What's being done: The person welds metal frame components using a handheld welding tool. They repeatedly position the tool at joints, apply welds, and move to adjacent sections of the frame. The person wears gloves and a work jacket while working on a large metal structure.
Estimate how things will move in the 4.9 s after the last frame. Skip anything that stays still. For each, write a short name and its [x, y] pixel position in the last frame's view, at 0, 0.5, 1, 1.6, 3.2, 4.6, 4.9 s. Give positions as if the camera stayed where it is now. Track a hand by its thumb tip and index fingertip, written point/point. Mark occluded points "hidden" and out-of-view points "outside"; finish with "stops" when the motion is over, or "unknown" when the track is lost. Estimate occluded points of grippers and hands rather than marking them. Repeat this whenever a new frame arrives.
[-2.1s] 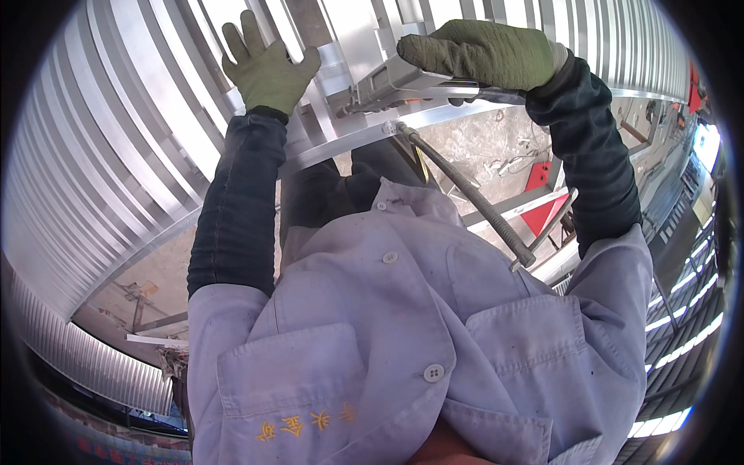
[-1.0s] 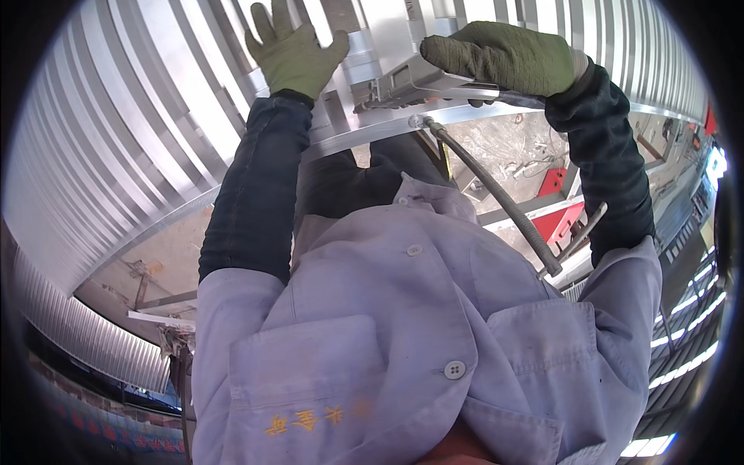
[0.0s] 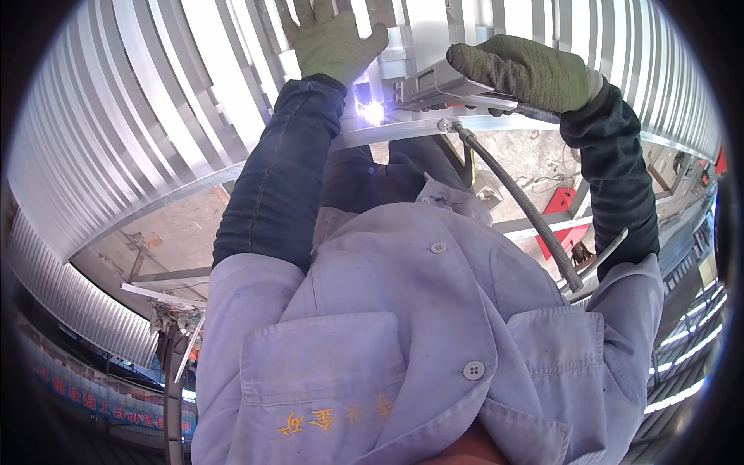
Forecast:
silver handheld laser welding gun with cable: [446, 87] [450, 85] [460, 86] [589, 224] [259, 329] [229, 289] [240, 307]
left hand: [382, 29]/[342, 23] [378, 26]/[344, 22] [381, 27]/outside [373, 23]/[339, 15] [338, 325]/[353, 306] [304, 315]/[316, 305] [319, 318]/[331, 313]
right hand: [490, 78]/[440, 53] [489, 79]/[438, 49] [496, 80]/[455, 50] [622, 272]/[586, 213] [450, 229]/[452, 211] [365, 321]/[376, 289] [265, 359]/[293, 333]

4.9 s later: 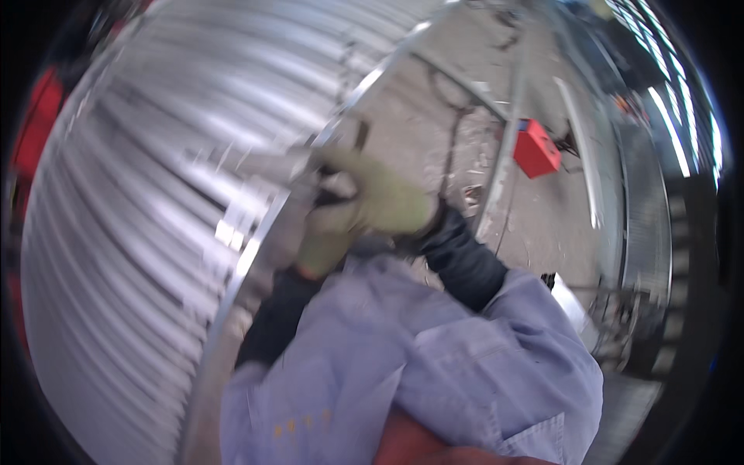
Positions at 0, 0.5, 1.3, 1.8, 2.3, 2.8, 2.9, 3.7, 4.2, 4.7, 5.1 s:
silver handheld laser welding gun with cable: [273, 169] [264, 163] [353, 7] [254, 93] [251, 150] [265, 159] [267, 161] [268, 162] [266, 169] stops
left hand: [370, 227]/[371, 212] [342, 194]/[336, 184] [222, 220]/[217, 225] [233, 183]/[207, 193] [238, 187]/[214, 198] [242, 179]/[202, 194] [243, 180]/[201, 193] [242, 182]/[214, 199] [244, 182]/[211, 198] [243, 182]/[207, 196] [242, 179]/[204, 191]
right hand: [320, 222]/[312, 162] [281, 196]/[248, 149] [353, 16]/[362, 23] [270, 92]/[256, 93] [260, 150]/[260, 143] [272, 165]/[269, 162] [277, 165]/[270, 166] [277, 166]/[271, 165] [273, 174]/[273, 170] stops

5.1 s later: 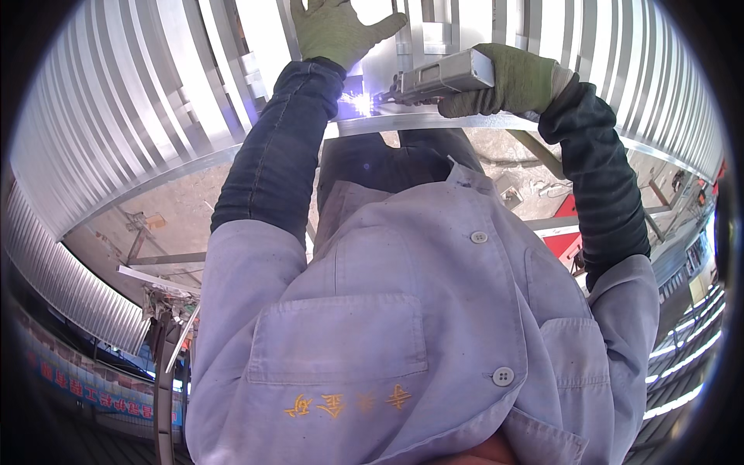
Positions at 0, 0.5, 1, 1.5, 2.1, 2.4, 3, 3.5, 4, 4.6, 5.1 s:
silver handheld laser welding gun with cable: [443, 78] [449, 79] [461, 82] [471, 82] [496, 83] [464, 82] [459, 83] [463, 83] [522, 101] [623, 79] [622, 67]
left hand: [406, 18]/outside [401, 19]/outside [404, 17]/outside [404, 26]/[345, 16] [402, 21]/outside [402, 19]/outside [401, 21]/outside [403, 20]/outside [395, 25]/[342, 16] [432, 23]/outside [422, 20]/[380, 8]
right hand: [448, 118]/[452, 79] [453, 122]/[451, 82] [467, 120]/[474, 79] [480, 118]/[486, 78] [503, 115]/[502, 84] [470, 119]/[466, 88] [467, 120]/[465, 87] [468, 121]/[466, 86] [518, 132]/[506, 71] [581, 77]/[598, 19] [587, 27]/outside

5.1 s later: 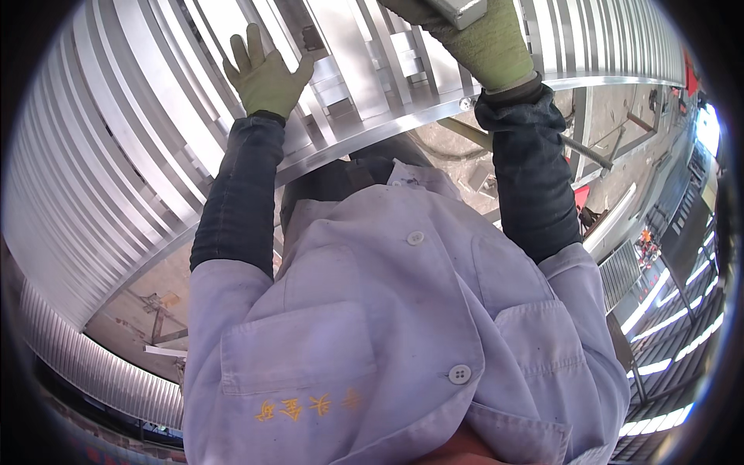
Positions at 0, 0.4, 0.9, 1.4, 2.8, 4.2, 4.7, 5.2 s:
silver handheld laser welding gun with cable: [456, 7] [434, 14] [428, 17] [430, 15] hidden [375, 86] stops
left hand: [312, 60]/[277, 64] [311, 60]/[278, 64] [305, 55]/[279, 67] [309, 55]/[280, 64] [312, 54]/[285, 64] [309, 54]/[288, 57] [302, 47]/[269, 25] [306, 45]/[277, 45]
right hand: outside [379, 13]/outside [371, 20]/outside [370, 20]/outside outside [390, 109]/[386, 92] stops

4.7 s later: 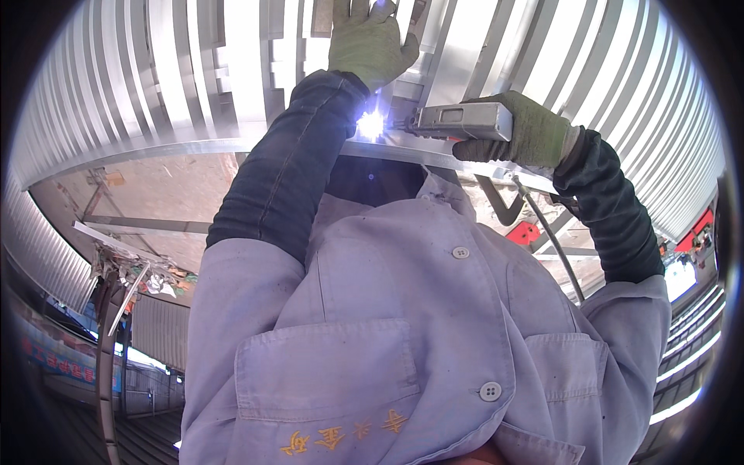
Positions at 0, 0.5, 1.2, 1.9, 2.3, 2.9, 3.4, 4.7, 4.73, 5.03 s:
silver handheld laser welding gun with cable: [459, 121] [465, 122] [548, 122] [603, 314] [543, 311] [338, 173] [331, 150] [239, 94] stops
left hand: [412, 25]/outside [415, 26]/[383, 2] [413, 37]/[381, 31] [371, 30]/[348, 22] [242, 49]/[229, 49] [188, 99]/[188, 99] [189, 96]/[190, 96] [174, 94]/[177, 98] stops
right hand: [461, 157]/[458, 123] [465, 160]/[461, 128] [557, 149]/[551, 129] [586, 330]/[591, 310] [516, 339]/[522, 295] [318, 218]/[336, 170] [307, 190]/[322, 141] [250, 139]/[241, 120] [250, 139]/[240, 121] [240, 135]/[231, 119]

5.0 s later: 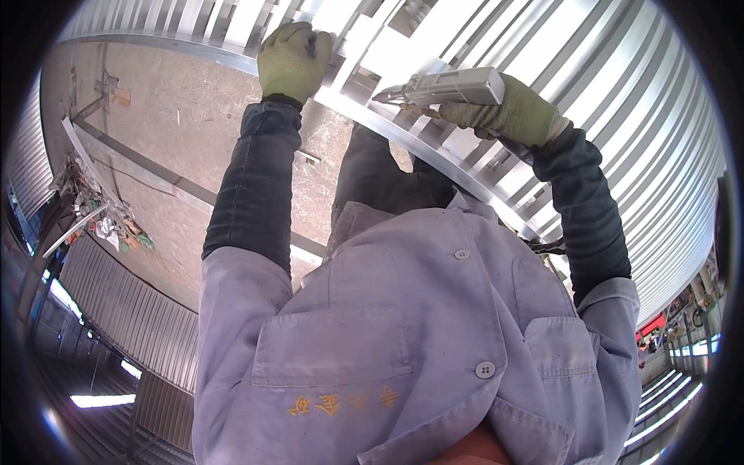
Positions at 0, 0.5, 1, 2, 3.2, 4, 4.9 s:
silver handheld laser welding gun with cable: [450, 88] [445, 87] [446, 88] [464, 100] [517, 120] [504, 133] [509, 128]
left hand: [323, 35]/[312, 42] [325, 35]/[314, 40] [326, 36]/[314, 38] [323, 37]/[312, 40] [381, 30]/[367, 20] [459, 75]/[435, 51] [453, 73]/[430, 45]
right hand: [439, 119]/[415, 98] [429, 114]/[401, 96] [434, 110]/[404, 96] [444, 130]/[417, 105] [496, 157]/[488, 121] [492, 165]/[499, 142] [498, 169]/[497, 143]

